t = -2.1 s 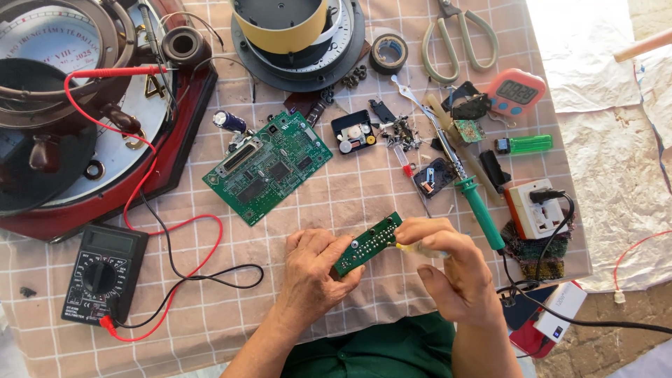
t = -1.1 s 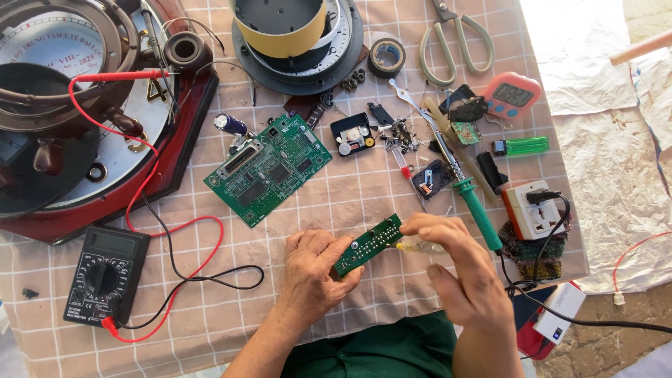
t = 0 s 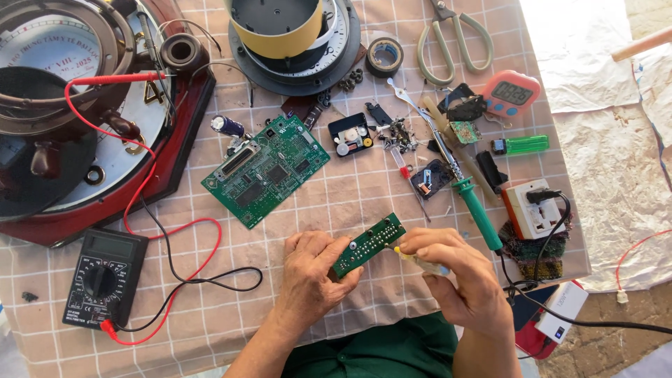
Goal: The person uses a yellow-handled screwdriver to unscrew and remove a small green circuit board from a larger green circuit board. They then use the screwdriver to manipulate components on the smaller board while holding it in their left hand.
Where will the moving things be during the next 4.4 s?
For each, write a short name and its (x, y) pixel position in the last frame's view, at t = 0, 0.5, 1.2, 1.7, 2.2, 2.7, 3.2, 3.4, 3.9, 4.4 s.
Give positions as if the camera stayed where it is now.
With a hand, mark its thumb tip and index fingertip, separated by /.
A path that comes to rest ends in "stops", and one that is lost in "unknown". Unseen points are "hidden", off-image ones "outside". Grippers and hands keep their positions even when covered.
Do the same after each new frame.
yellow-handled screwdriver: (414, 258) (417, 255) (424, 257) (425, 259) (436, 260) (437, 258) (437, 255) (434, 263) (424, 260) (424, 261)
right hand: (428, 272)/(419, 259) (445, 273)/(428, 255) (434, 273)/(445, 251) (431, 272)/(440, 253) (433, 274)/(442, 255) (436, 272)/(442, 243) (436, 272)/(440, 239) (459, 282)/(442, 269) (438, 280)/(425, 261) (438, 279)/(423, 265)

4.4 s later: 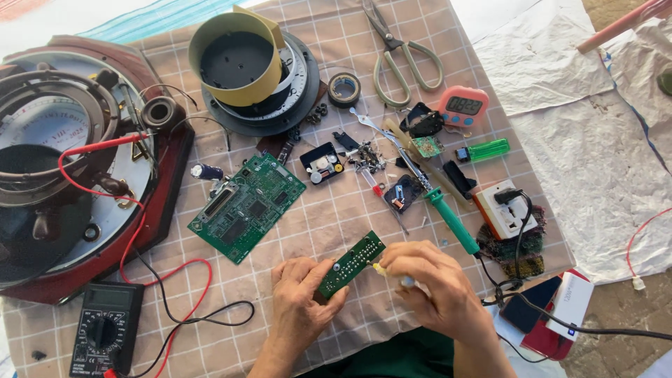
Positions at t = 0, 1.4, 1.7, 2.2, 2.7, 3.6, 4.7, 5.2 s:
small narrow green circuit board: (351, 265) (339, 265) (336, 257) (329, 239) (326, 239) (339, 291) (319, 286) (322, 258)
yellow-handled screwdriver: (386, 273) (411, 266) (395, 257) (385, 254) (384, 254) (398, 296) (374, 284) (377, 260)
left hand: (343, 287)/(335, 264) (348, 243)/(351, 216) (345, 244)/(347, 217) (340, 244)/(340, 218) (337, 241)/(336, 213) (345, 288)/(346, 262) (329, 283)/(326, 251) (331, 254)/(328, 224)
right hand: (399, 288)/(388, 277) (436, 283)/(431, 278) (418, 272)/(412, 265) (412, 269)/(404, 265) (394, 274)/(394, 257) (421, 307)/(406, 299) (381, 298)/(387, 288) (385, 270)/(382, 256)

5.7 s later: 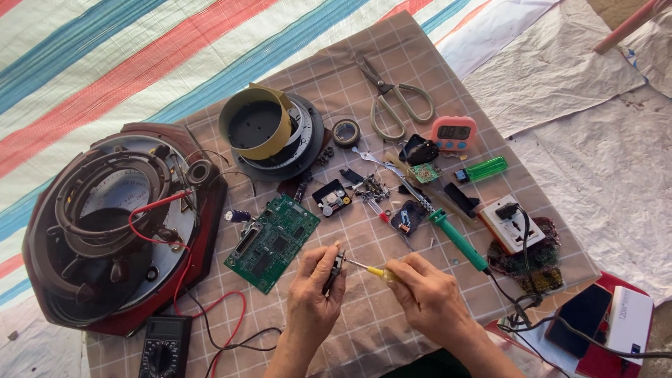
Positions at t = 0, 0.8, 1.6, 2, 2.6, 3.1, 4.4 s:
small narrow green circuit board: (334, 273) (340, 285) (346, 301) (342, 300) (347, 317) (348, 317) (337, 323)
yellow-handled screwdriver: (382, 273) (389, 287) (392, 307) (393, 301) (397, 322) (398, 316) (405, 314)
left hand: (342, 270)/(338, 244) (351, 289)/(347, 257) (353, 314)/(353, 277) (355, 312)/(358, 274) (367, 334)/(362, 292) (367, 331)/(362, 290) (324, 300)/(356, 286)
right hand: (390, 280)/(385, 266) (391, 298)/(394, 282) (399, 311)/(383, 319) (390, 308)/(395, 285) (403, 331)/(400, 340) (405, 324)/(405, 317) (410, 325)/(401, 319)

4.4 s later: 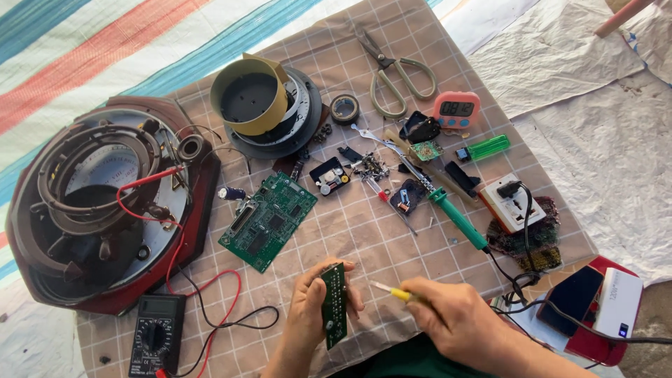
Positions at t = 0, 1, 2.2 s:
yellow-handled screwdriver: (403, 295) (387, 304) (391, 305)
left hand: (320, 281)/(353, 267) (328, 293)/(354, 273) (340, 298)/(359, 274)
right hand: (408, 306)/(399, 300) (395, 312)/(393, 299) (399, 312)/(398, 301)

